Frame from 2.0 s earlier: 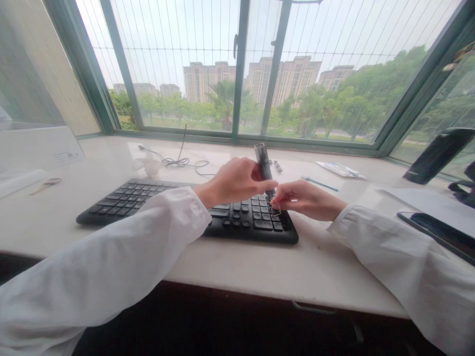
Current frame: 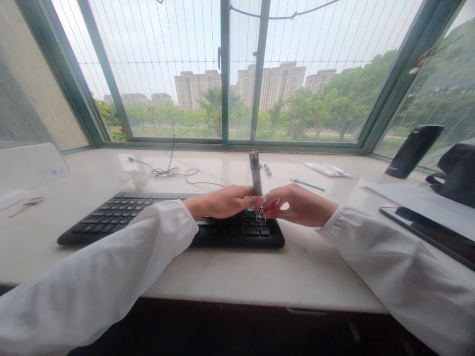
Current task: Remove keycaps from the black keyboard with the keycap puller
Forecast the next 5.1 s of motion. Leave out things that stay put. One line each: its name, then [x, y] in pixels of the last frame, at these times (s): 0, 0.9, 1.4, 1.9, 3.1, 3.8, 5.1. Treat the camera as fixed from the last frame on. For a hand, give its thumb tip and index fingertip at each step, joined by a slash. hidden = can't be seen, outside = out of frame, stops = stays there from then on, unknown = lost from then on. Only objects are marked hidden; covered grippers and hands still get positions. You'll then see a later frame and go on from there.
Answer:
left hand: [268, 200]/[257, 209] [269, 202]/[256, 211] [270, 202]/[257, 211] [268, 200]/[258, 212] [268, 203]/[268, 210] [267, 203]/[261, 211] [266, 201]/[261, 210]
right hand: [265, 216]/[267, 217] [262, 212]/[259, 214] [262, 211]/[258, 214] [262, 211]/[256, 214] [269, 210]/[274, 215] [262, 207]/[262, 214] [266, 208]/[276, 211]

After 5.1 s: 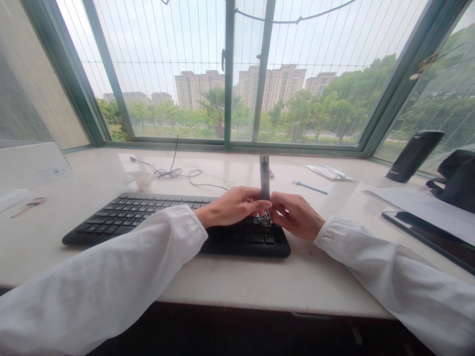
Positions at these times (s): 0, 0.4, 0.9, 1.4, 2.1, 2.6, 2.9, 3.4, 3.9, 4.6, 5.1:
left hand: [272, 205]/[266, 213] [272, 205]/[266, 212] [272, 205]/[265, 213] [272, 205]/[266, 214] [272, 204]/[265, 212] [273, 203]/[264, 213] [273, 204]/[266, 213] [273, 204]/[267, 214] [272, 213]/[267, 216] [264, 226]/[268, 216] [270, 220]/[268, 217]
right hand: [271, 211]/[281, 215] [267, 211]/[270, 217] [267, 209]/[269, 216] [267, 209]/[268, 216] [267, 208]/[266, 215] [268, 209]/[267, 215] [269, 219]/[268, 218] [267, 217]/[265, 219] [267, 218]/[268, 220] [269, 221]/[272, 223] [269, 218]/[267, 219]

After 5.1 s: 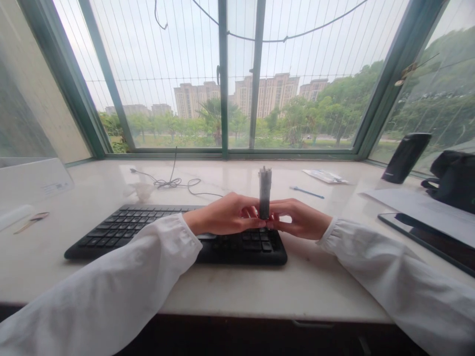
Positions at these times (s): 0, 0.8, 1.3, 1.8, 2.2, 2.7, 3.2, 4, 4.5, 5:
gray keycap puller with wire loops: [265, 197] [264, 198] [266, 197] [266, 197] [266, 198] [267, 199] [269, 197] [272, 198] [261, 165] [250, 174]
left hand: [266, 227]/[265, 224] [258, 231]/[268, 223] [257, 231]/[267, 224] [261, 230]/[271, 226] [261, 234]/[263, 228] [266, 224]/[267, 219] [272, 221]/[271, 216] [272, 221]/[269, 215] [266, 197]/[263, 192] [256, 192]/[254, 189]
right hand: [266, 226]/[264, 226] [270, 230]/[266, 223] [268, 232]/[268, 225] [268, 230]/[266, 225] [271, 231]/[273, 231] [266, 226]/[269, 228] [267, 230]/[262, 226] [273, 238]/[256, 224] [272, 246]/[256, 223] [270, 238]/[256, 223]

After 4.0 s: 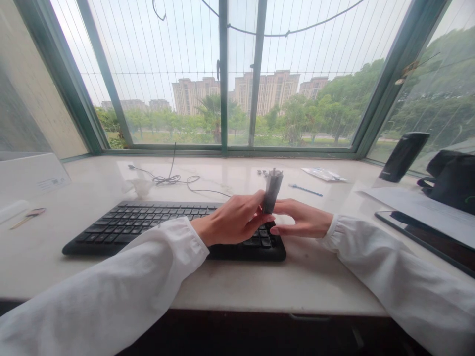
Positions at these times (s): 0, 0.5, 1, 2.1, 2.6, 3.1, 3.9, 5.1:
gray keycap puller with wire loops: [272, 195] [261, 161] [250, 170] [262, 186] [261, 179] [246, 163] [246, 167] [242, 170]
small black keycap: [270, 228] [264, 224] [265, 223] hidden hidden hidden [281, 214] [280, 213]
left hand: [271, 218]/[269, 212] [266, 193]/[263, 188] [255, 189]/[254, 186] [266, 196]/[264, 187] [262, 191]/[262, 175] [243, 182]/[241, 177] [239, 182]/[237, 181] [238, 184]/[235, 184]
right hand: [272, 234]/[256, 221] [271, 242]/[255, 219] [269, 234]/[255, 220] outside outside unknown

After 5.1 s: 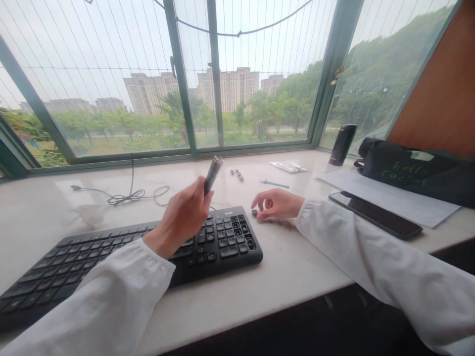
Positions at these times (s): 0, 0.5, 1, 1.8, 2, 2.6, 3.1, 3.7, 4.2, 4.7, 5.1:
small black keycap: [255, 213] [254, 213] [249, 193] hidden hidden hidden hidden hidden hidden [233, 175] [233, 175]
left hand: [210, 193]/[206, 193] [209, 192]/[206, 192] [209, 192]/[207, 192] [206, 188]/[204, 189] [206, 188]/[204, 188] [205, 187]/[204, 187] [205, 187]/[203, 187] [204, 187]/[203, 187] [205, 187]/[203, 187] [202, 186]/[202, 183] [213, 186]/[211, 183]
right hand: [256, 220]/[254, 210] [257, 218]/[251, 206] [249, 193]/[250, 191] [234, 175]/[235, 172] [236, 174]/[237, 172] [236, 174]/[237, 170] [236, 171]/[238, 168] [236, 173]/[238, 169] [234, 172]/[237, 169] [238, 162]/[240, 163] [235, 186]/[234, 182]

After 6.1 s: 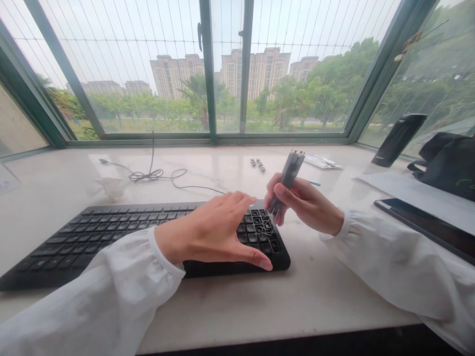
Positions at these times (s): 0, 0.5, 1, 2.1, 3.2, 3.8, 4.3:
gray keycap puller with wire loops: [285, 184] [283, 189] [282, 189] [277, 190] [278, 191] [274, 190] [272, 189]
left hand: [269, 264]/[265, 212] [265, 280]/[268, 216] [265, 218]/[255, 217] [258, 219]/[251, 224] [257, 228]/[260, 227] [268, 230]/[280, 230] [263, 225]/[278, 231]
right hand: [276, 187]/[273, 200] [272, 196]/[268, 206] [263, 215]/[266, 213] [262, 207]/[274, 217] [259, 216]/[271, 219] [257, 216]/[266, 219] [263, 214]/[262, 213]

